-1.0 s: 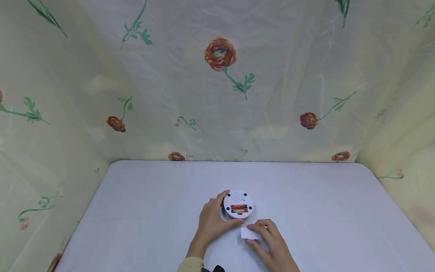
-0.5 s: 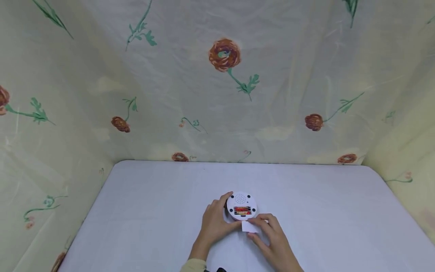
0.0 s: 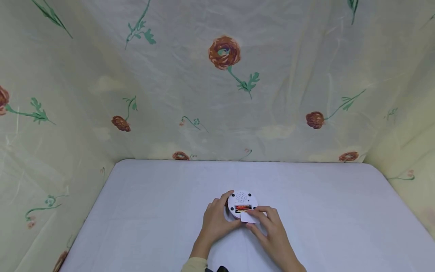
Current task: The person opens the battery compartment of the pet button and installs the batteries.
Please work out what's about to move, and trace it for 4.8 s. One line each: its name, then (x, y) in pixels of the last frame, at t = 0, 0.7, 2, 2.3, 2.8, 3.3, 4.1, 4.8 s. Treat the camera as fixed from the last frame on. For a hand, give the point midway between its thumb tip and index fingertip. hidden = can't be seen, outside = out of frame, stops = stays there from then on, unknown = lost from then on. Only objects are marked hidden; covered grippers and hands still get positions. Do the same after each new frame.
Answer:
white battery cover: (249, 217) (245, 213) (244, 209) stops
right hand: (253, 213) (249, 210) (249, 207) stops

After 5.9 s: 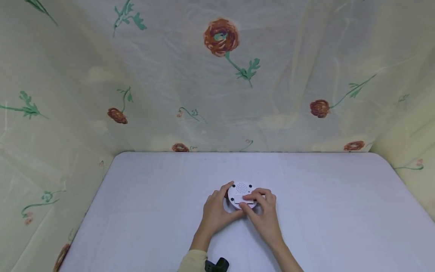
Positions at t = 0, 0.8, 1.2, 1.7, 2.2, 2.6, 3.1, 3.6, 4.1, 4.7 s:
white battery cover: (243, 199) (243, 200) (268, 191) (265, 195) (263, 193) (262, 192) (262, 193) (263, 198) (258, 192) (246, 201)
right hand: (249, 196) (251, 197) (274, 188) (261, 186) (258, 189) (256, 190) (255, 189) (264, 185) (264, 187) (253, 196)

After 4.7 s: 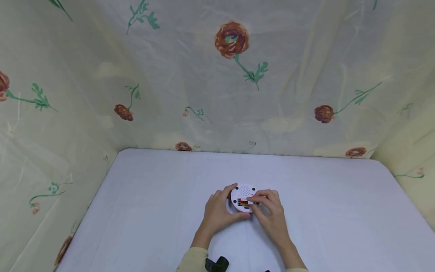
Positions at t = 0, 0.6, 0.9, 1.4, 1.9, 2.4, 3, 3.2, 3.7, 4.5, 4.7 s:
white battery cover: (248, 202) (248, 205) (247, 205) (246, 204) (247, 204) (247, 204) (244, 201) (242, 196) (242, 196) hidden hidden

